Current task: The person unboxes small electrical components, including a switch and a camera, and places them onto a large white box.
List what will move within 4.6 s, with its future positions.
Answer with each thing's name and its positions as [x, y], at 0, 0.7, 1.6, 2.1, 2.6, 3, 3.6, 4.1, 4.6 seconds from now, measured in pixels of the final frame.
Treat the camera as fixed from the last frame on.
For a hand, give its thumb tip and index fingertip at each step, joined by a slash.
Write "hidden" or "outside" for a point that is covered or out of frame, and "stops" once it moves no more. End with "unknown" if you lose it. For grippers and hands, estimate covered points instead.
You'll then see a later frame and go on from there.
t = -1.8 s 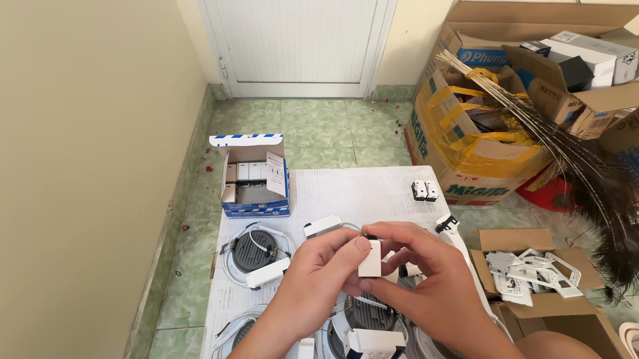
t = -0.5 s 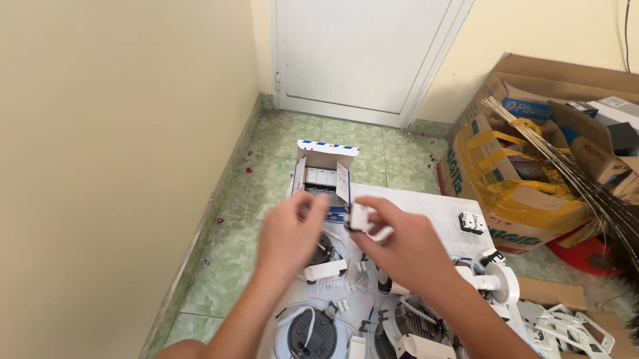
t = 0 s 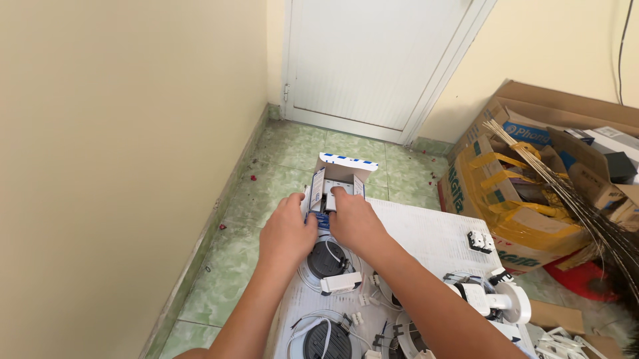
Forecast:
white and black switch module: [498, 276] [498, 276] [502, 274] [500, 246] [468, 267] [472, 266] [471, 265] [478, 274] [471, 269]
left hand: [311, 216]/[302, 198] [318, 224]/[302, 204] [374, 233]/[351, 254] [415, 254]/[388, 274] [473, 278]/[469, 247] [468, 268]/[463, 248] [475, 283]/[461, 247] [491, 292]/[471, 243] [485, 290]/[474, 253]
right hand: [335, 213]/[335, 194] [337, 222]/[334, 199] [492, 279]/[502, 272] [499, 260]/[498, 242] [473, 293]/[471, 264] [459, 289]/[473, 277] [482, 286]/[464, 260] [476, 294]/[477, 266] [487, 281]/[465, 262]

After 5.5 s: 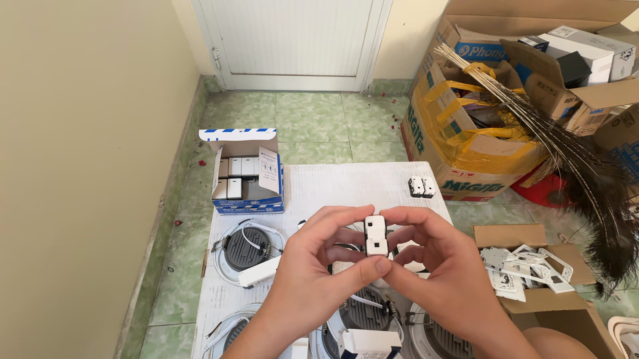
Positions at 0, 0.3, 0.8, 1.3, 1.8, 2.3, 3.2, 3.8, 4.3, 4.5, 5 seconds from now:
left hand: [385, 263]/[377, 212] [382, 259]/[372, 208] [388, 265]/[381, 213] [383, 258]/[378, 213] [381, 256]/[377, 214] [381, 259]/[374, 210] [385, 265]/[379, 215] [374, 252]/[367, 217] stops
right hand: [382, 261]/[382, 219] [399, 254]/[380, 215] [385, 254]/[378, 223] [382, 257]/[381, 220] [404, 240]/[371, 216] [389, 253]/[380, 215] [379, 264]/[384, 216] [372, 260]/[379, 216] stops

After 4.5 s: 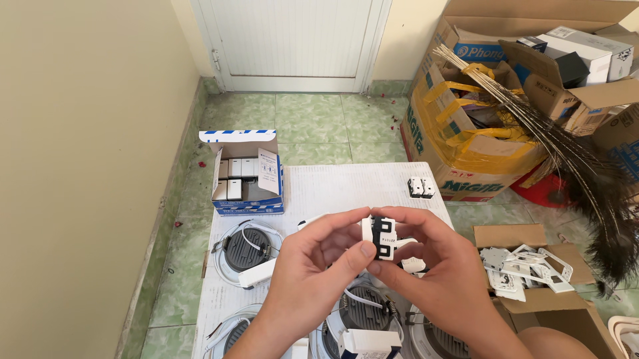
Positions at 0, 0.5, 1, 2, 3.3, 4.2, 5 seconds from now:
white and black switch module: [379, 237] [379, 236] [379, 239] [375, 235] [366, 251] [369, 246] [369, 243]
left hand: [370, 249]/[371, 214] [374, 252]/[367, 215] [374, 250]/[372, 218] [365, 249]/[358, 215] [360, 238]/[377, 245] [369, 255]/[372, 246] [370, 260]/[382, 240]
right hand: [373, 262]/[380, 215] [376, 260]/[385, 216] [373, 262]/[384, 216] [369, 263]/[377, 212] [362, 275]/[361, 227] [359, 271]/[364, 225] [364, 267]/[366, 223]

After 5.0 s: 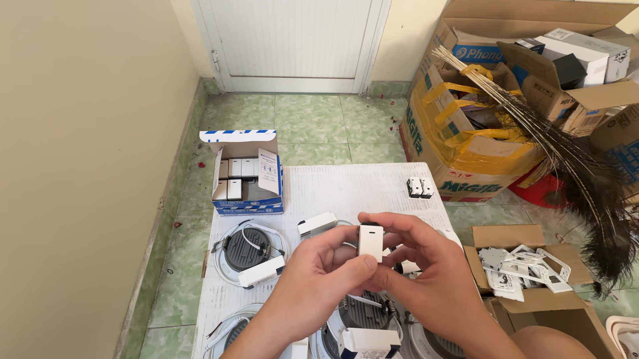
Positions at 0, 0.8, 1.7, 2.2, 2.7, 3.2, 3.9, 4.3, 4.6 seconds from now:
white and black switch module: [370, 242] [319, 216] [243, 174] [248, 187] stops
white and black switch module: [414, 186] [414, 186] [414, 186] [414, 186] [414, 186] [414, 186] [384, 200] [387, 239] [381, 232]
left hand: [371, 259]/[383, 240] [275, 219]/[298, 220] [298, 229]/[298, 205] [300, 236]/[298, 210] [298, 234]/[293, 211] [292, 228]/[279, 205] [311, 228]/[311, 224] [394, 267]/[387, 218] [389, 259]/[377, 211]
right hand: [366, 266]/[367, 222] [319, 244]/[318, 198] [249, 190]/[244, 164] [256, 201]/[252, 177] [293, 152]/[285, 152] [419, 182]/[414, 163] [389, 198]/[377, 193] [396, 209]/[361, 231] [397, 240]/[380, 210]

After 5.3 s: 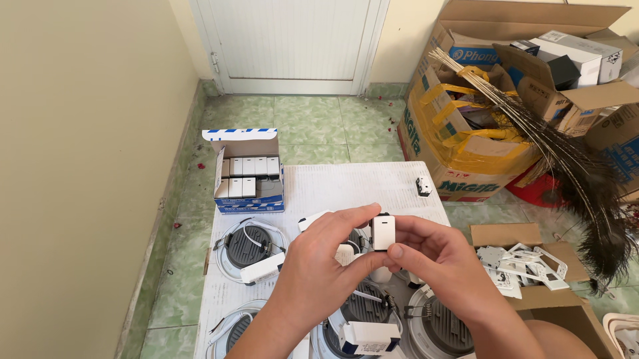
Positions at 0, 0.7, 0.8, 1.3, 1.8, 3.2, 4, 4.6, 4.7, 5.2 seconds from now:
white and black switch module: [383, 232] [388, 230] [386, 230] [388, 233] [394, 234] [383, 232] [387, 236] [389, 234] [388, 235] [394, 241]
left hand: [385, 252]/[377, 210] [389, 252]/[387, 213] [388, 252]/[384, 216] [387, 252]/[384, 220] [396, 263]/[389, 211] [389, 252]/[381, 212] [391, 254]/[389, 218] [392, 261]/[381, 210] [391, 260]/[386, 213] [395, 263]/[392, 217]
right hand: [389, 248]/[374, 222] [393, 252]/[389, 214] [391, 254]/[388, 213] [399, 240]/[380, 240] [396, 256]/[391, 218] [390, 256]/[388, 220] [398, 246]/[387, 230] [390, 259]/[391, 217] [390, 260]/[390, 216] [385, 265]/[392, 217]

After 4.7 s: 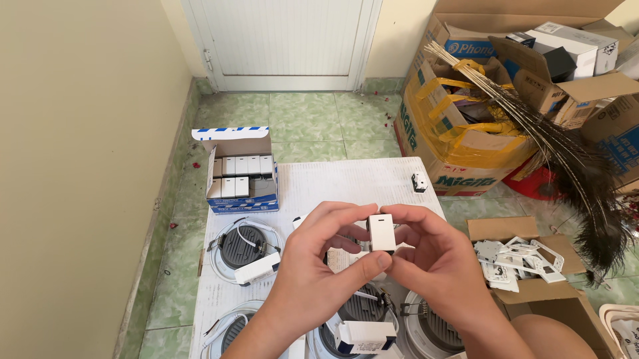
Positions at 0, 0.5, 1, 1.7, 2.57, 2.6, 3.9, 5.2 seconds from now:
left hand: [385, 257]/[380, 209] [388, 261]/[385, 214] [380, 251]/[371, 216] [367, 239]/[367, 218] [371, 250]/[367, 217] [371, 249]/[367, 217] [368, 248]/[365, 217] [362, 232]/[371, 238]
right hand: [384, 257]/[385, 213] [380, 262]/[387, 213] [375, 256]/[382, 215] [374, 264]/[384, 217] [371, 261]/[381, 213] [372, 261]/[381, 213] [370, 262]/[375, 215] [367, 269]/[373, 218]

